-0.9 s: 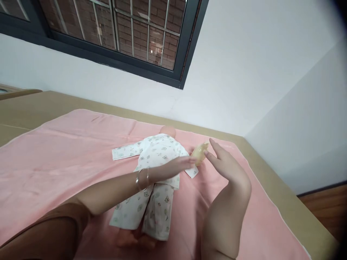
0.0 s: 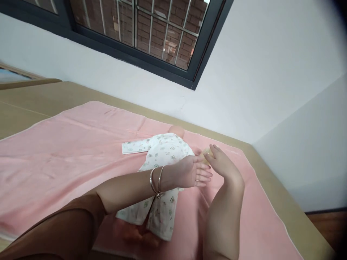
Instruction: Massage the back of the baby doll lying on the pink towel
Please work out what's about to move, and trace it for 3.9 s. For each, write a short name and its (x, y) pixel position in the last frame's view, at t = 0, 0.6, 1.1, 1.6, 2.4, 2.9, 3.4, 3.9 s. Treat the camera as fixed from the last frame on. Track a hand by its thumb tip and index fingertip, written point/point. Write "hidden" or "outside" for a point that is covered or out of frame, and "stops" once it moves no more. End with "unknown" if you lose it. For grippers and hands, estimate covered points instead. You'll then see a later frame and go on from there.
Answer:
left hand: (205, 158)/(211, 169) (175, 136)/(201, 157) (188, 156)/(199, 161) (155, 126)/(178, 138) (150, 129)/(168, 124) (163, 138)/(162, 143) unknown
right hand: (206, 152)/(211, 145) (140, 195)/(153, 153) (131, 215)/(136, 176) (124, 213)/(138, 168) (161, 185)/(154, 185) (178, 184)/(166, 181) (189, 180)/(179, 172) unknown

